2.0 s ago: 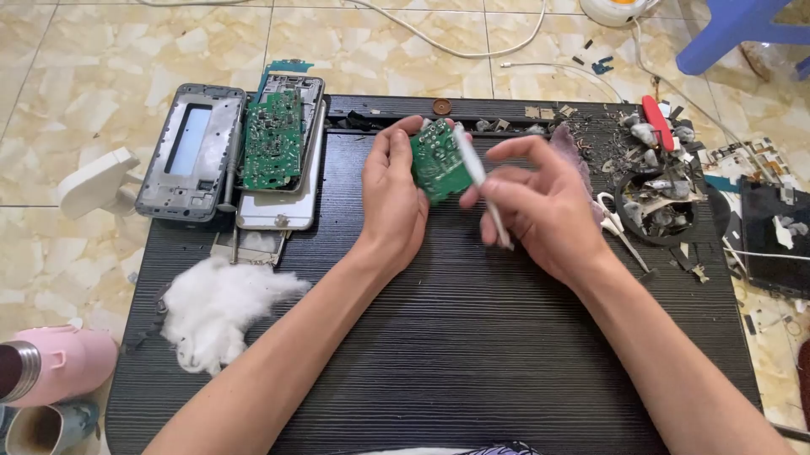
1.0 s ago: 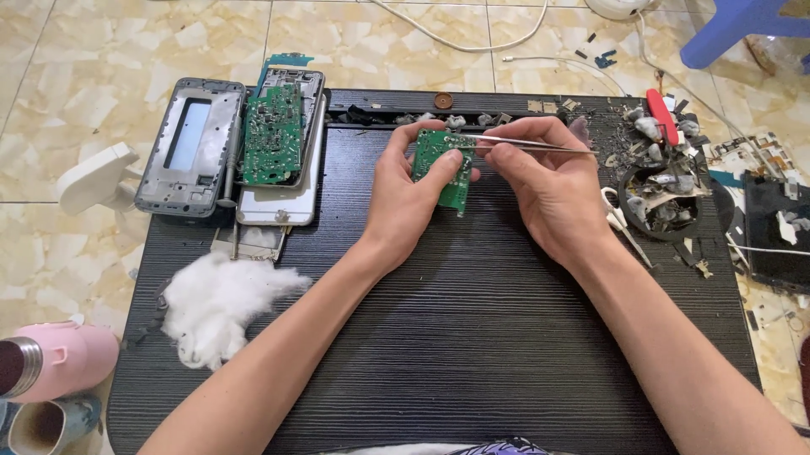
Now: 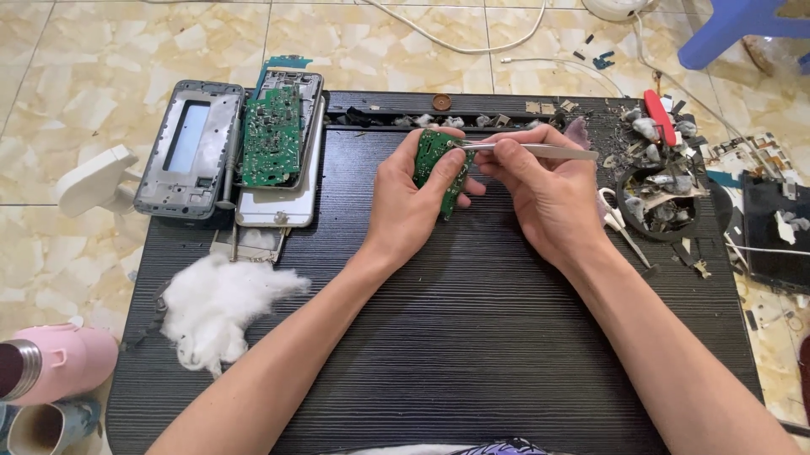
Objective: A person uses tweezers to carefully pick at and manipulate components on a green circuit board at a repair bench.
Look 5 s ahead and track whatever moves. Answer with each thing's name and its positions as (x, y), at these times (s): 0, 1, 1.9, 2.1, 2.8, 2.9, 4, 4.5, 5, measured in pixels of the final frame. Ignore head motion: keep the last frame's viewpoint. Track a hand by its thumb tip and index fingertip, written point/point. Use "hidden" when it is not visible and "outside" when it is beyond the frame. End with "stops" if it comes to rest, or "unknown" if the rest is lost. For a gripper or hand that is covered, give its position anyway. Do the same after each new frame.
metal tweezers: (529, 149) (524, 159) (509, 176) (509, 171) (513, 170) (512, 170) (504, 170) (519, 157) (534, 137)
right hand: (499, 142)/(507, 143) (482, 150)/(498, 151) (473, 156)/(488, 162) (471, 153)/(487, 162) (479, 137)/(494, 159) (475, 137)/(491, 159) (462, 160)/(484, 157) (468, 149)/(484, 153) (483, 135)/(499, 144)

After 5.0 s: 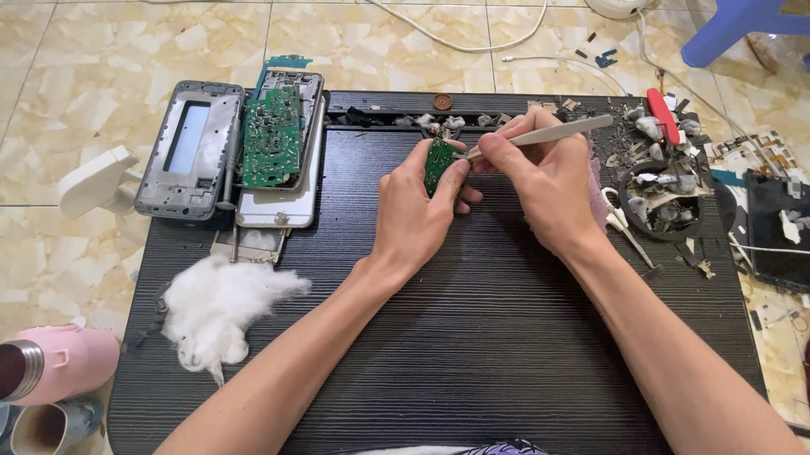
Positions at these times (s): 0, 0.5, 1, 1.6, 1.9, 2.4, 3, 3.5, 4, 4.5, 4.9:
metal tweezers: (537, 136) (520, 165) (533, 154) (535, 150) (532, 154) (531, 155) (530, 162) (529, 162) (531, 162) (530, 166) (538, 160)
left hand: (461, 163)/(468, 148) (464, 165)/(466, 150) (472, 174)/(470, 162) (475, 176)/(469, 160) (472, 169)/(468, 156) (470, 161)/(468, 151) (469, 162)/(469, 151) (475, 162)/(475, 154) (475, 162)/(470, 150) (474, 162)/(475, 154) (479, 171)/(481, 161)
right hand: (485, 135)/(501, 144) (469, 158)/(488, 155) (478, 157)/(496, 153) (482, 148)/(505, 152) (479, 148)/(505, 155) (474, 147)/(499, 155) (473, 156)/(500, 162) (470, 159)/(497, 163) (475, 152)/(501, 158) (474, 159)/(503, 165) (479, 162)/(508, 165)

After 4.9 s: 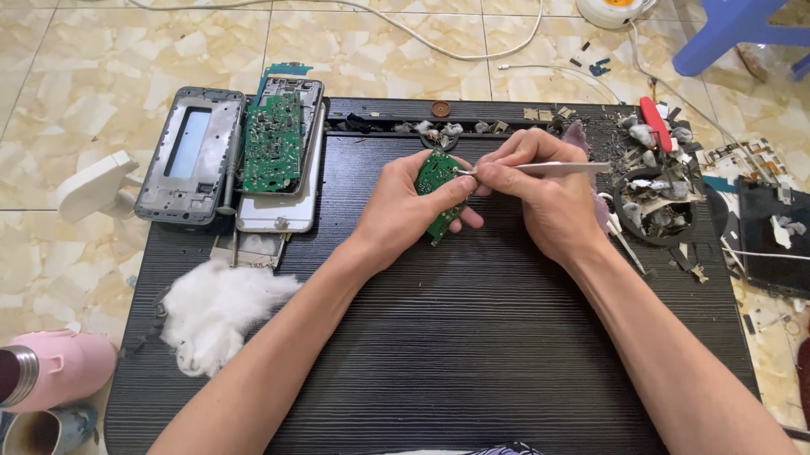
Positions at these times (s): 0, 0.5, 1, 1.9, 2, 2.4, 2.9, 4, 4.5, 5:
small green circuit board: (443, 190) (445, 186) (437, 156) (417, 156) (419, 156) (424, 159) (423, 160) (443, 176) (418, 152) (420, 152)
metal tweezers: (534, 169) (537, 163) (545, 163) (519, 189) (518, 196) (513, 198) (510, 209) (528, 169) (518, 186) (510, 194)
left hand: (476, 180)/(478, 170) (463, 191)/(455, 162) (452, 170)/(431, 132) (427, 148)/(449, 190) (430, 147)/(448, 185) (431, 158)/(446, 188) (423, 153)/(439, 184) (462, 167)/(469, 212) (411, 150)/(437, 167) (422, 147)/(435, 184)
right hand: (476, 171)/(504, 174) (478, 159)/(505, 164) (490, 152)/(515, 160) (460, 189)/(484, 181) (460, 194)/(481, 188) (456, 200)/(470, 195) (452, 199)/(470, 200) (470, 152)/(487, 162) (453, 180)/(475, 178) (452, 181)/(471, 182)

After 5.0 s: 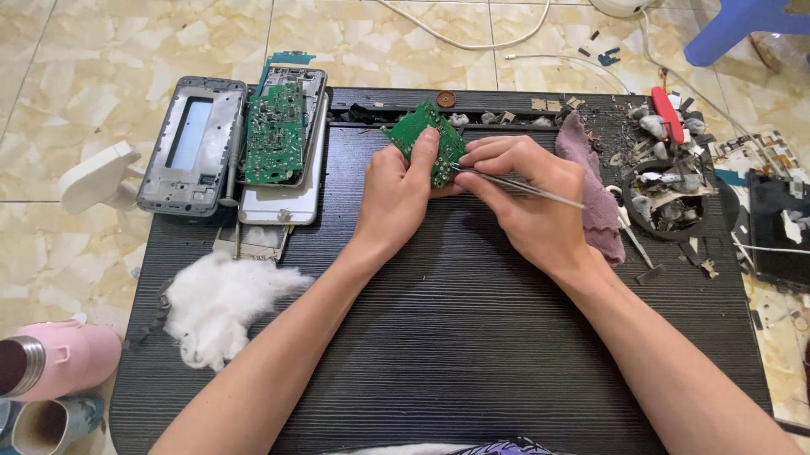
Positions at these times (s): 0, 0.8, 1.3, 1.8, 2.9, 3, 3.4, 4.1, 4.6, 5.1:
metal tweezers: (518, 186) (511, 182) (540, 167) (531, 166) (531, 165) (530, 165) (530, 164) (525, 168) (529, 153) (532, 151)
left hand: (427, 137)/(440, 176) (430, 136)/(433, 188) (428, 127)/(460, 147) (426, 128)/(456, 144) (426, 128)/(457, 143) (425, 127)/(456, 143) (423, 127)/(456, 143) (421, 132)/(448, 146) (428, 124)/(459, 140) (431, 124)/(461, 143)
right hand: (457, 172)/(477, 173) (455, 166)/(472, 173) (473, 161)/(491, 152) (472, 161)/(489, 153) (469, 158)/(487, 150) (468, 158)/(486, 149) (472, 155)/(489, 148) (463, 159)/(481, 150) (472, 153)/(487, 143) (481, 149)/(494, 140)

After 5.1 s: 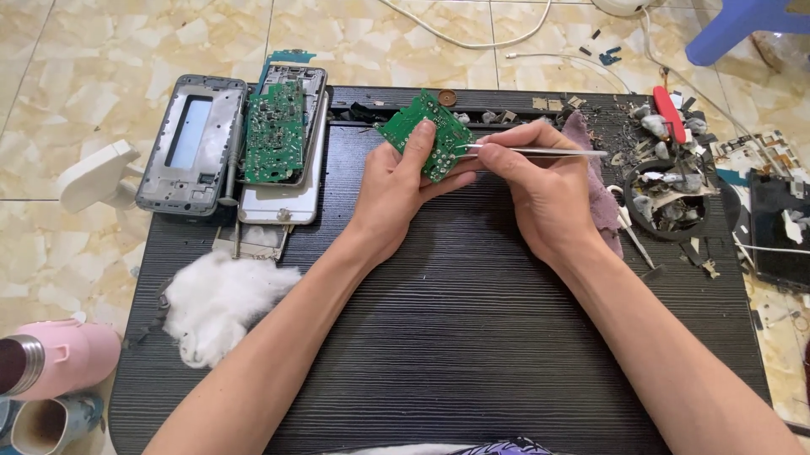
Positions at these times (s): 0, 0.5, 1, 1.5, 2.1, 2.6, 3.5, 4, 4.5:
small green circuit board: (425, 135) (424, 134) (424, 135) (433, 142) (434, 140) (435, 143) (448, 158) (433, 143) (434, 141)
metal tweezers: (533, 150) (531, 153) (528, 157) (525, 182) (537, 148) (527, 180) (549, 138) (541, 146) (535, 149)
left hand: (432, 123)/(461, 142) (427, 123)/(458, 137) (427, 128)/(456, 142) (430, 142)/(451, 158) (439, 140)/(462, 158) (442, 130)/(465, 158) (458, 144)/(484, 171) (439, 133)/(468, 154) (434, 138)/(460, 156)
right hand: (481, 149)/(494, 139) (477, 149)/(491, 140) (469, 154)/(487, 143) (459, 177)/(477, 170) (475, 148)/(483, 151) (464, 171)/(473, 169) (487, 136)/(494, 135) (478, 151)/(498, 143) (476, 150)/(499, 151)

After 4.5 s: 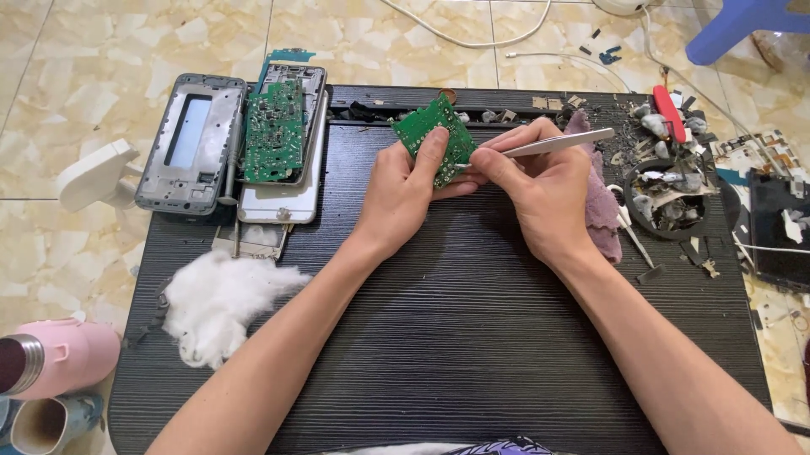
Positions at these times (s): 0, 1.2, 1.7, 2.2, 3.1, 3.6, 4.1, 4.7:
small green circuit board: (434, 140) hidden (435, 144) (434, 142) (436, 141) (428, 140) (422, 141) (417, 142)
metal tweezers: (535, 148) (532, 149) (534, 147) (524, 153) (533, 143) (529, 158) (518, 180) (490, 202)
right hand: (476, 149)/(499, 151) (477, 152)/(499, 154) (472, 151)/(491, 152) (469, 162)/(490, 162) (468, 147)/(488, 150) (469, 155)/(495, 158) (452, 166)/(477, 166) (450, 166)/(464, 187)

